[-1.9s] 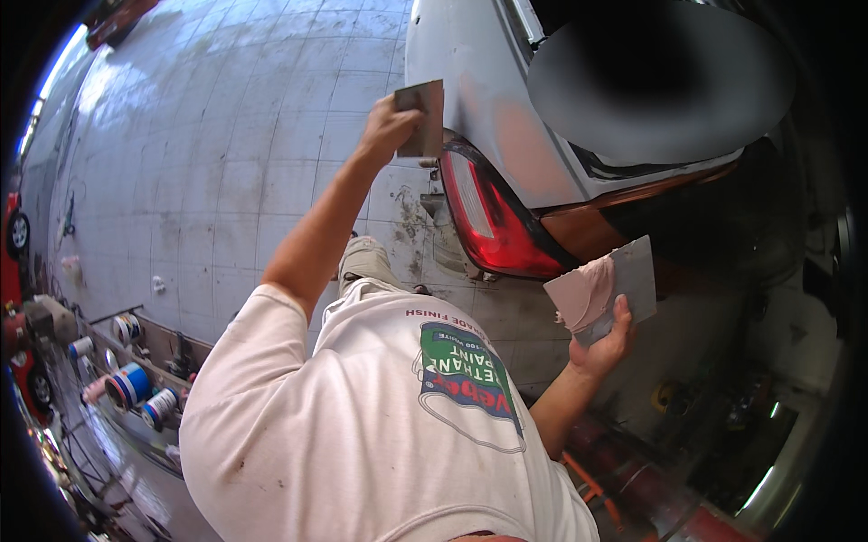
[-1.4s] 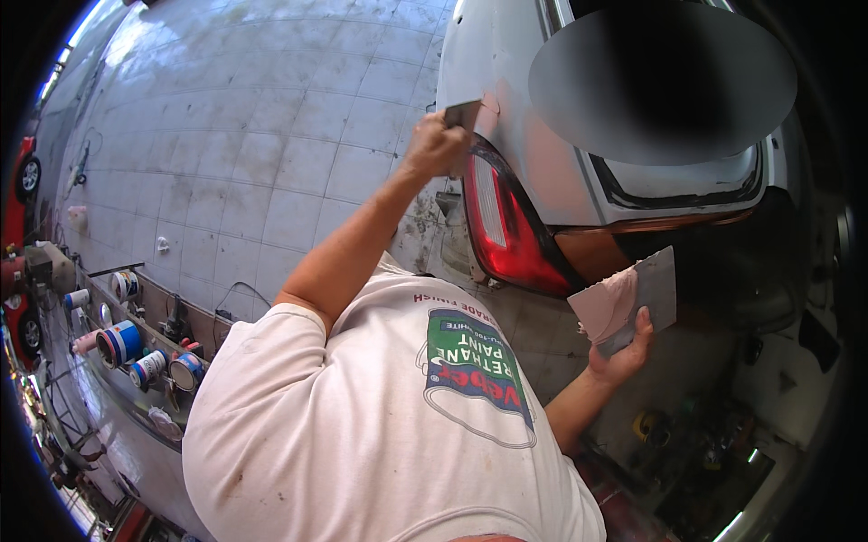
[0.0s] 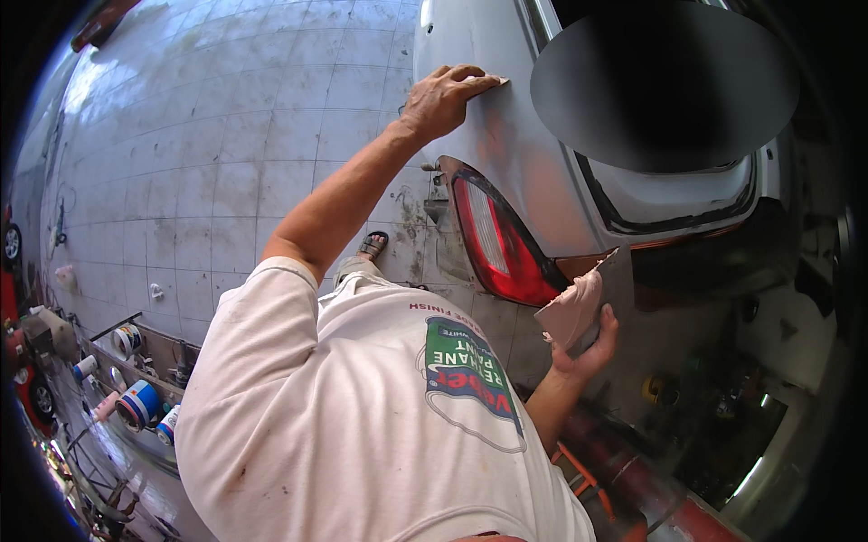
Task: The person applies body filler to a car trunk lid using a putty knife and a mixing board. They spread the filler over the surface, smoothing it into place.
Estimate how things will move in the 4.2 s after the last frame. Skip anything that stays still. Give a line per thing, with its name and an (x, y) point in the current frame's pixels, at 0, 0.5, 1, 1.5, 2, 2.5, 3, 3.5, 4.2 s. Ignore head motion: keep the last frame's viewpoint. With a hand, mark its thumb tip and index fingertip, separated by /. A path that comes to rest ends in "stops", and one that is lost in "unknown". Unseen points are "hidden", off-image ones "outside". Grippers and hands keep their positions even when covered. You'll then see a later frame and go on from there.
metal putty spreader blade: (486, 85) (453, 164) (463, 210) (449, 295) (435, 329) (298, 313) (263, 198) (312, 120) (448, 52)
metal mixing board with pink filler: (586, 302) (599, 289) (598, 330) (526, 330) (499, 366) (471, 305) (350, 240) (487, 208) (450, 240)
left hand: (463, 92)/(498, 84) (441, 172)/(465, 153) (450, 209)/(478, 205) (443, 272)/(456, 275) (410, 334)/(441, 328) (293, 334)/(312, 342) (257, 232)/(268, 223) (304, 114)/(315, 105) (432, 55)/(466, 61)
right hand: (612, 311)/(592, 273) (624, 302)/(599, 266) (619, 346)/(608, 299) (559, 354)/(551, 269) (505, 381)/(505, 347) (489, 314)/(479, 288) (343, 262)/(350, 242) (510, 219)/(513, 194) (469, 256)/(480, 244)

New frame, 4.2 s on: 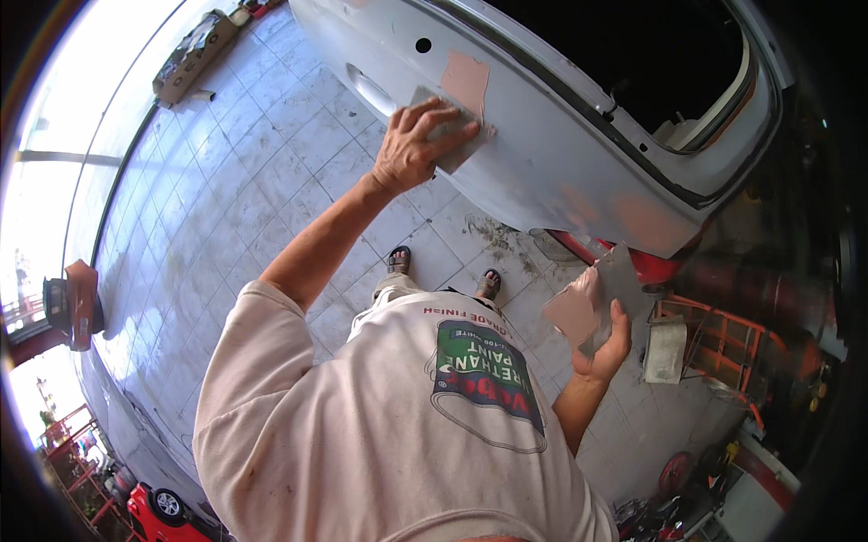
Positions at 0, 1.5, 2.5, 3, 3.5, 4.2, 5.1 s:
metal putty spreader blade: (449, 131) (445, 137) (385, 39) (377, 69) (389, 77) (385, 84) (362, 9)
metal mixing board with pink filler: (595, 299) (613, 272) (586, 257) (556, 295) (544, 293) (484, 291) (493, 281)
left hand: (436, 143)/(477, 131) (434, 148)/(473, 135) (364, 42)/(397, 29) (367, 78)/(388, 56) (369, 75)/(400, 66) (375, 77)/(400, 71) (343, 12)/(369, 3)
right hand: (619, 307)/(613, 282) (639, 281)/(632, 248) (610, 262)/(604, 227) (576, 299)/(579, 268) (565, 305)/(566, 270) (501, 307)/(516, 273) (506, 296)/(519, 259)

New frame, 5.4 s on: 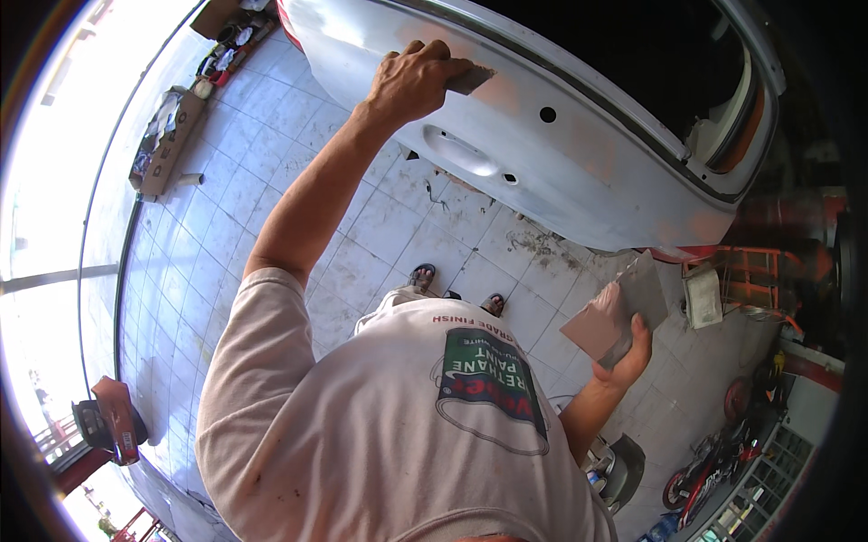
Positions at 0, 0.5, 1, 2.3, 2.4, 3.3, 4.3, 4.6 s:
metal putty spreader blade: (465, 76) (423, 116) (486, 85) (483, 262) (490, 194) (598, 332) (620, 149) (586, 210)
metal mixing board with pink filler: (617, 310) (620, 307) (626, 314) (600, 297) (619, 297) (660, 296) (666, 325) (666, 322)
left hand: (436, 73)/(469, 64) (406, 120)/(425, 97) (465, 97)/(486, 71) (479, 255)/(508, 253) (481, 195)/(509, 186) (592, 320)/(614, 315) (608, 151)/(624, 149) (572, 210)/(591, 205)
right hand: (638, 319)/(632, 288) (642, 318)/(635, 280) (647, 324)/(640, 289) (614, 306)/(607, 271) (632, 311)/(634, 281) (677, 297)/(662, 283) (681, 326)/(674, 311) (681, 325)/(673, 308)

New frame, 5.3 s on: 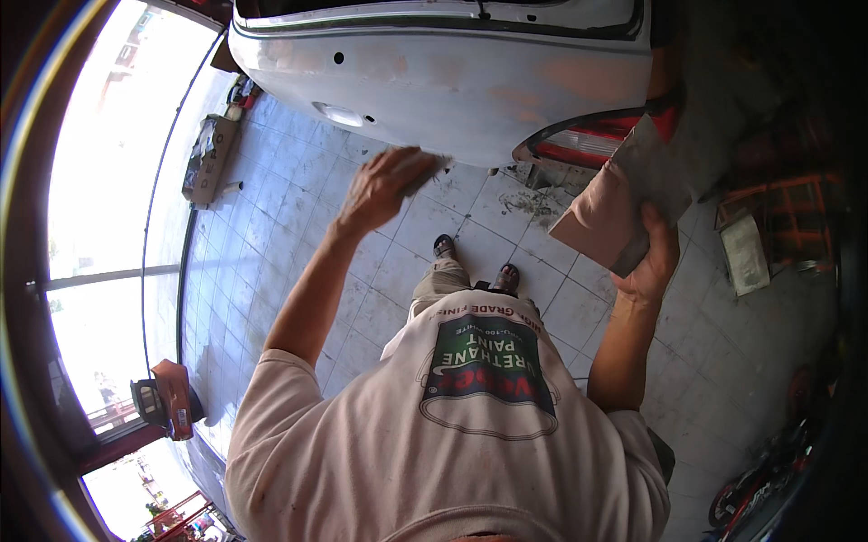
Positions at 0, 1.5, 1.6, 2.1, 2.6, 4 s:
metal putty spreader blade: (420, 171) (599, 14) outside outside outside (337, 141)
metal mixing board with pink filler: (621, 198) (655, 94) (677, 78) (708, 41) (666, 18) outside
left hand: (412, 182)/(432, 165) (418, 124)/(399, 130) (440, 116)/(413, 125) (315, 83)/(309, 92) (350, 80)/(334, 93) (320, 143)/(336, 129)
right hand: (646, 208)/(627, 171) (673, 84)/(637, 72) (696, 69)/(656, 55) (726, 35)/(686, 8) (680, 6)/outside outside

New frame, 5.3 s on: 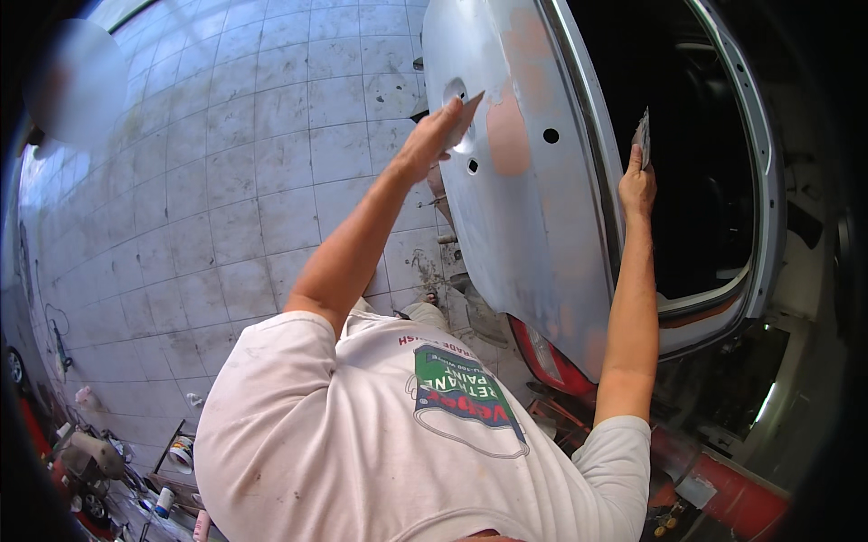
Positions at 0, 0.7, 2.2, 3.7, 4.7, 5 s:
metal putty spreader blade: (462, 119) (502, 141) (511, 153) (499, 146) (501, 109) (482, 42)
metal mixing board with pink filler: (643, 138) (637, 132) (619, 105) (637, 126) (632, 129) (628, 124)
left hand: (470, 119)/(473, 120) (501, 144)/(499, 143) (513, 169)/(505, 154) (486, 154)/(496, 137) (486, 117)/(496, 100) (475, 53)/(474, 44)
right hand: (636, 142)/(643, 141) (632, 141)/(640, 135) (616, 117)/(605, 129) (626, 133)/(617, 154) (624, 138)/(618, 153) (622, 132)/(618, 146)

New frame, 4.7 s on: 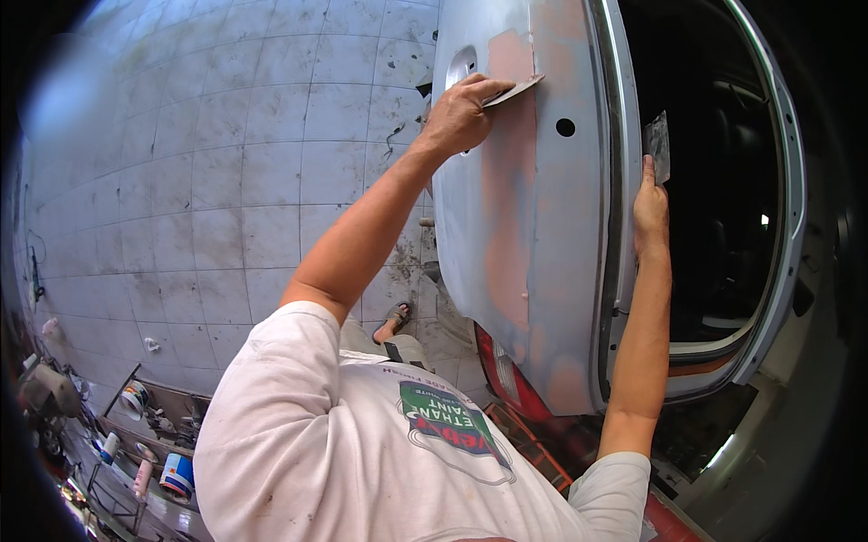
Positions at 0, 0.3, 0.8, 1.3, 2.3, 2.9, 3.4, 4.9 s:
metal putty spreader blade: (511, 92) (504, 14) (505, 143) (515, 320) (488, 55) (504, 283) (512, 355) (505, 156)
metal mixing board with pink filler: (658, 146) (655, 140) (649, 114) (649, 75) (655, 145) (717, 312) (641, 453) (517, 403)
left hand: (492, 98)/(508, 81) (493, 24)/(495, 17) (492, 163)/(515, 138) (498, 329)/(517, 310) (470, 61)/(495, 40) (484, 293)/(514, 272) (494, 361)/(521, 352) (478, 164)/(515, 149)
right hand: (648, 155)/(635, 169) (648, 147)/(637, 162) (642, 131)/(624, 143) (632, 90)/(632, 98) (646, 146)/(629, 159) (737, 345)/(705, 307) (646, 471)/(654, 438) (538, 413)/(536, 385)

